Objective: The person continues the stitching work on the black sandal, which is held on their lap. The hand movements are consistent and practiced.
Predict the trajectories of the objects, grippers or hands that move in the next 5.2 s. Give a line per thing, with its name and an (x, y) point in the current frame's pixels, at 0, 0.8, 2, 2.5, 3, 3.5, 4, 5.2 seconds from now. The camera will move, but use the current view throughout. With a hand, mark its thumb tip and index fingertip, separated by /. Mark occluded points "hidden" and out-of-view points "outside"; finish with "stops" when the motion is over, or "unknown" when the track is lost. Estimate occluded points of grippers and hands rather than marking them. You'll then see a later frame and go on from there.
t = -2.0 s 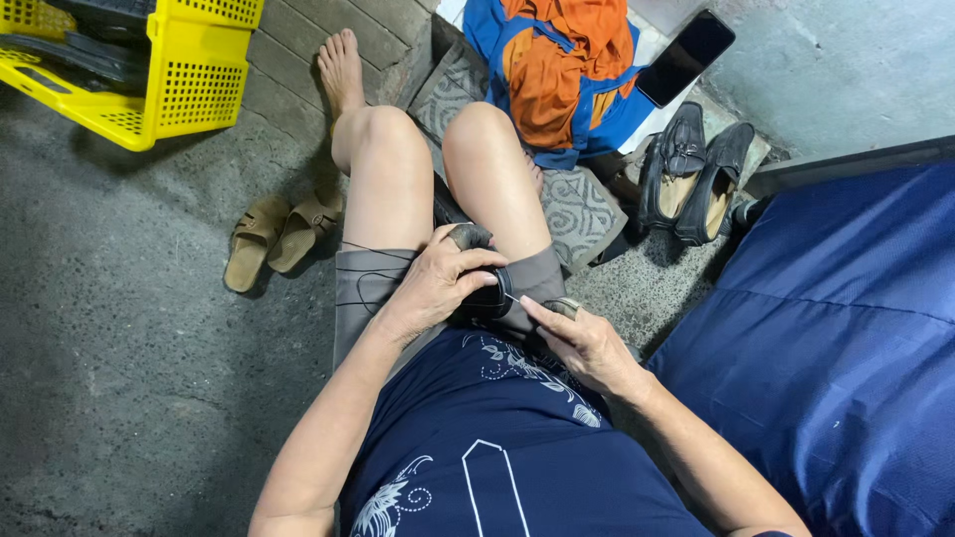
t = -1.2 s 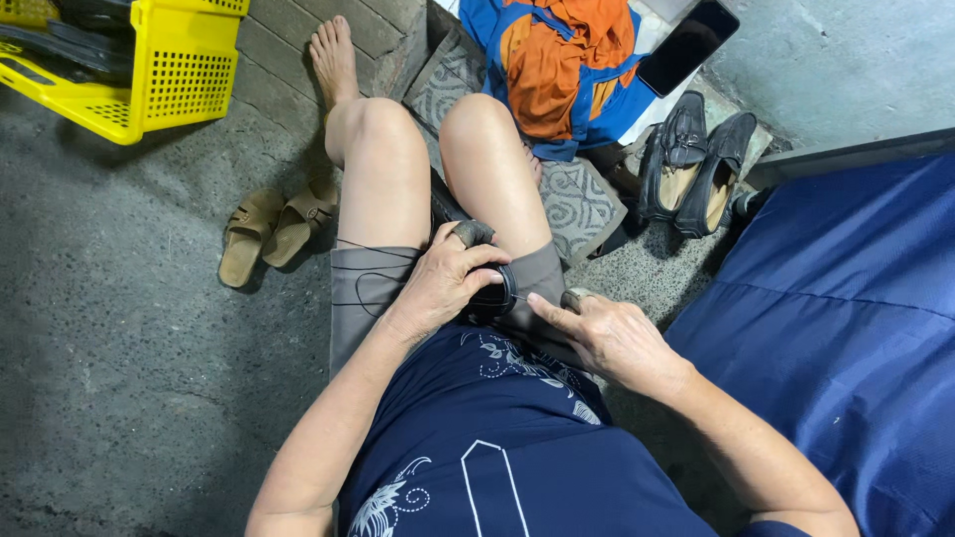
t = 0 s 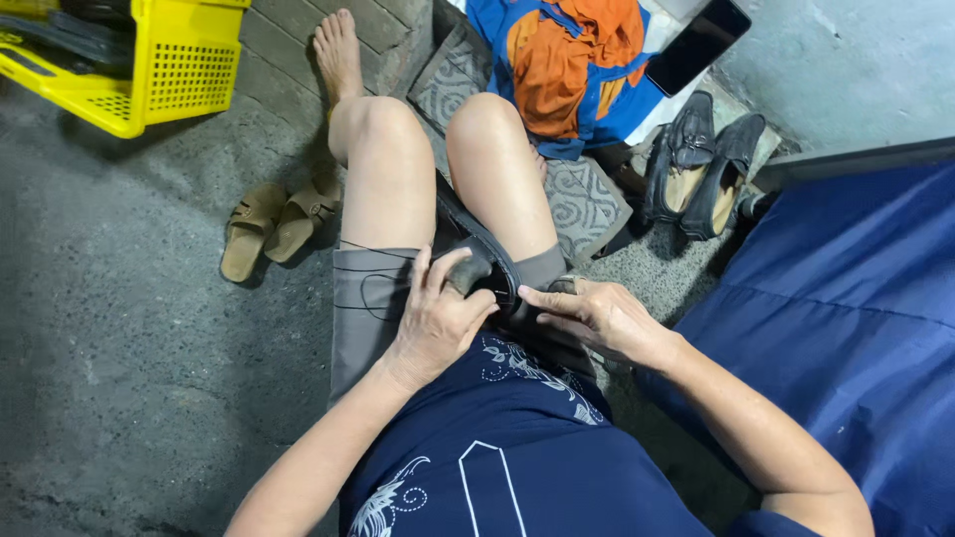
stitching awl: (552, 303) (552, 310) (547, 312) (555, 307) (548, 308) (550, 307) (548, 315) (551, 280)
black thread: (376, 277) (388, 287) (383, 291) (394, 288) (386, 289) (385, 286) (383, 285) (440, 269)
left hand: (499, 307)/(484, 302) (492, 315)/(491, 300) (497, 317)/(486, 295) (490, 310)/(491, 315) (504, 299)/(505, 298) (498, 309)/(495, 308) (485, 309)/(485, 306) (414, 268)/(420, 265)
right hand: (547, 320)/(522, 292) (554, 327)/(521, 301) (502, 308)/(501, 311) (535, 299)/(527, 295) (522, 315)/(504, 288) (517, 307)/(508, 291) (517, 304)/(517, 309) (515, 282)/(511, 283)

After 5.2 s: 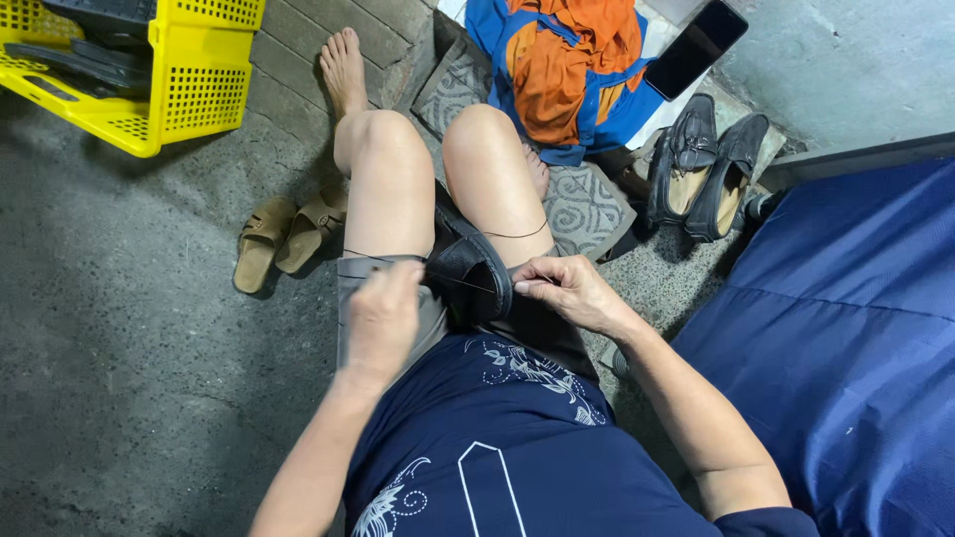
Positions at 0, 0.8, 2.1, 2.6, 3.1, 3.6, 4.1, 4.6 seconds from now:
black sandal: (469, 261) (466, 257) (468, 273) (480, 276) (482, 277) (480, 275) (477, 278) (471, 267)
stitching awl: (549, 283) (548, 294) (560, 317) (555, 311) (562, 312) (547, 305) (534, 304) (550, 312)
black thread: (440, 274) (409, 268) (434, 300) (371, 283) stops
left hand: (414, 274)/(420, 271) (492, 307)/(494, 310) (428, 270)/(431, 255) (490, 273)/(491, 256) (497, 278)/(498, 261) (501, 281)/(499, 264) (498, 275)/(497, 265) (484, 315)/(478, 317)
right hand: (514, 285)/(510, 287) (508, 300)/(507, 302) (542, 327)/(528, 297) (559, 327)/(533, 294) (578, 330)/(533, 296) (571, 324)/(519, 296) (543, 319)/(500, 295) (549, 326)/(520, 304)

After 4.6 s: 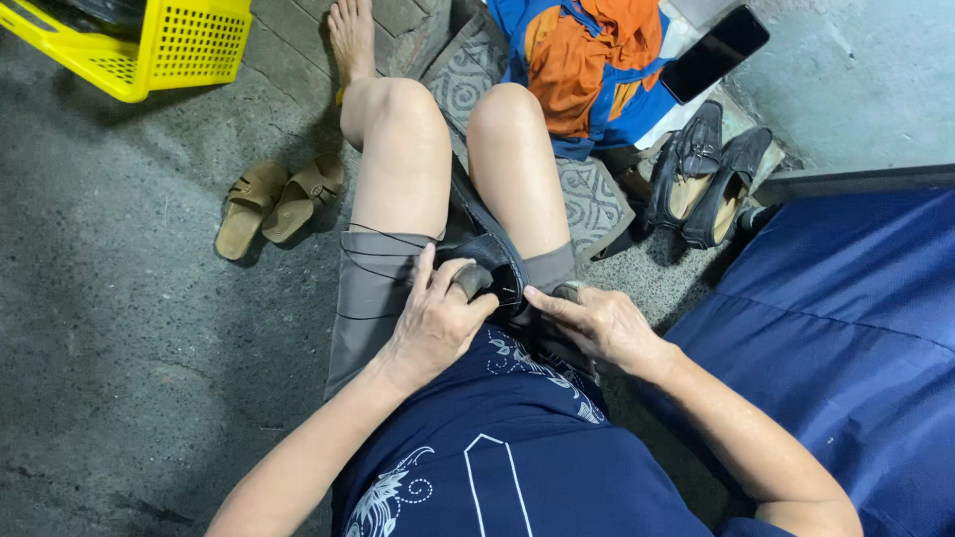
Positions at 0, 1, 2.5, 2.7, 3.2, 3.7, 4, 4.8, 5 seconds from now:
stitching awl: (558, 306) (570, 304) (571, 310) (556, 313) (756, 243) (563, 282) (558, 279) (549, 293) (560, 289)
black thread: (379, 272) (388, 274) (388, 272) (390, 272) (397, 267) (391, 268) (434, 258) (389, 259) (393, 258)
left hand: (494, 304)/(487, 305) (521, 286)/(510, 277) (501, 303)/(505, 299) (517, 307)/(518, 300) (479, 306)/(486, 303) (500, 292)/(503, 285) (398, 246)/(406, 246) (488, 295)/(484, 301) (475, 297)/(477, 298)
right hand: (555, 320)/(529, 295) (589, 319)/(535, 292) (547, 299)/(542, 291) (525, 315)/(513, 285) (774, 196)/(782, 169) (529, 284)/(527, 281) (522, 278)/(516, 278) (512, 298)/(510, 296) (527, 296)/(526, 297)

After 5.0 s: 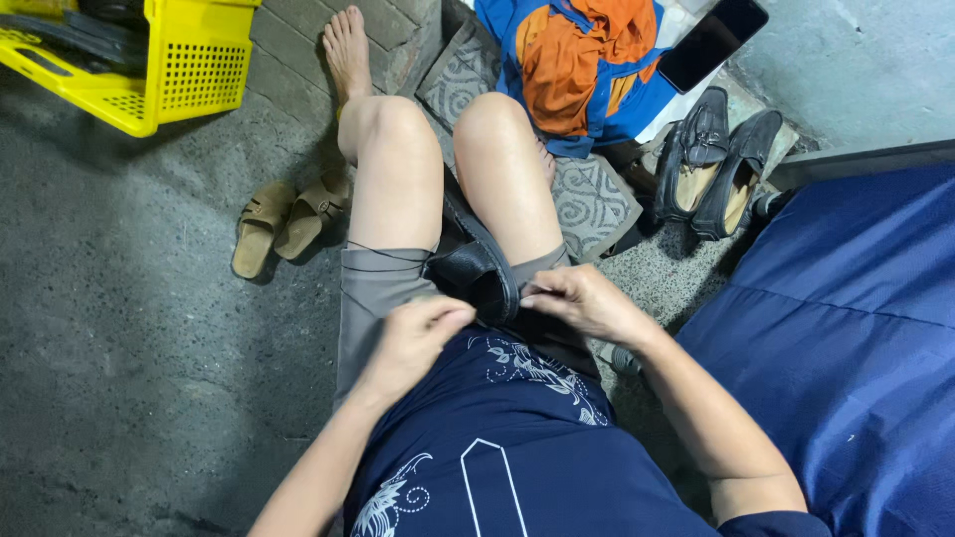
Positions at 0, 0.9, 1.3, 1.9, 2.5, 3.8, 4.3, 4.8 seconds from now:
stitching awl: (555, 295) (562, 317) (557, 310) (564, 308) (551, 302) (550, 329) (552, 332) (624, 313)
black thread: (388, 274) (427, 291) (373, 271) (373, 271) (373, 271) (379, 294) (383, 295) (388, 294)
left hand: (470, 308)/(473, 309) (407, 252)/(418, 241) (488, 279)/(494, 261) (498, 284)/(499, 262) (501, 283)/(500, 265) (506, 346)/(517, 343) (489, 338)/(486, 320) (499, 317)/(489, 316)
right hand: (522, 305)/(522, 305) (543, 325)/(531, 291) (560, 326)/(533, 293) (584, 331)/(531, 294) (565, 320)/(513, 300) (550, 343)/(522, 323) (555, 343)/(525, 324) (611, 326)/(580, 295)

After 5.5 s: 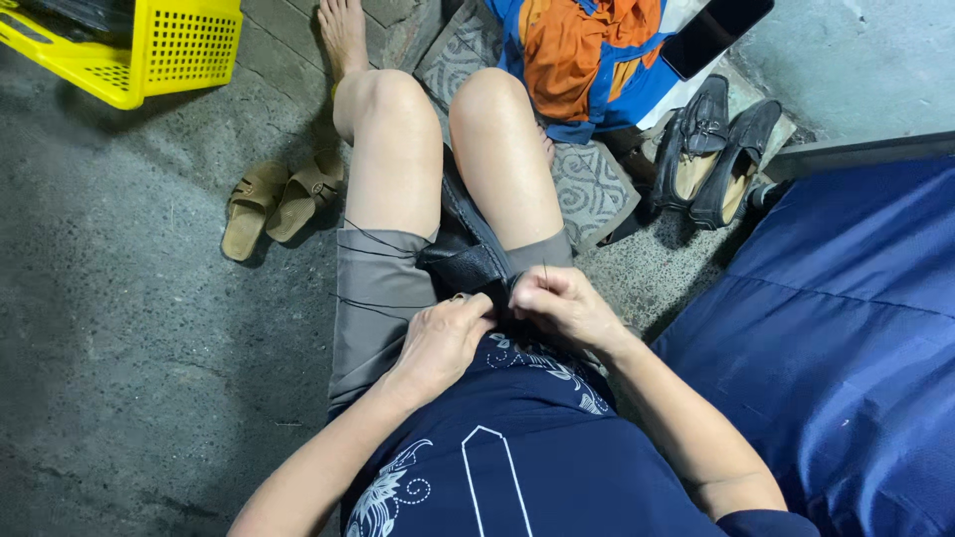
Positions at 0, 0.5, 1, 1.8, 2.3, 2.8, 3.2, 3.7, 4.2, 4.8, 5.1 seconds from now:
stitching awl: (548, 301) (563, 308) (553, 325) (565, 284) (552, 288) (686, 213) (573, 281) (645, 229) (555, 287) (551, 288) (546, 291)
left hand: (489, 323)/(489, 315) (491, 309)/(493, 305) (503, 313)/(498, 314) (472, 318)/(476, 317) (486, 322)/(488, 319) (487, 326)/(488, 327) (464, 303)/(482, 288) (487, 308)/(493, 286) (488, 304)/(474, 306) (495, 312)/(499, 321) (492, 311)/(488, 318)
right hand: (513, 293)/(509, 306) (531, 300)/(527, 294) (523, 309)/(521, 310) (543, 288)/(535, 277) (517, 303)/(514, 293) (653, 212)/(647, 203) (554, 283)/(534, 251) (626, 230)/(612, 195) (517, 292)/(516, 292) (513, 294)/(515, 298) (508, 300)/(510, 301)

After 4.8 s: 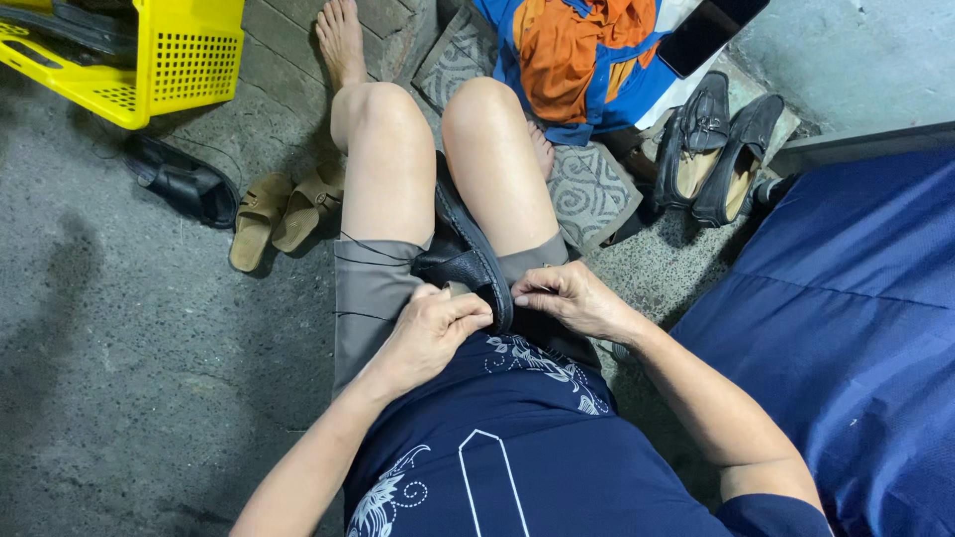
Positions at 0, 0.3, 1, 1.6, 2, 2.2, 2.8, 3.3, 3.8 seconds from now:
stitching awl: (549, 292) (544, 295) (560, 291) (554, 320) (558, 318) (557, 317) (560, 332) stops
left hand: (493, 317)/(497, 325) (491, 316)/(487, 323) (399, 292)/(426, 300) (490, 285)/(499, 257) (485, 289)/(492, 271) (486, 290)/(497, 270) (496, 309)/(510, 289) (495, 303)/(506, 283) (494, 300)/(502, 281)
right hand: (511, 299)/(513, 302) (506, 305)/(509, 305) (529, 291)/(521, 283) (542, 331)/(520, 300) (565, 333)/(530, 300) (569, 331)/(526, 300) (575, 351)/(529, 318) stops

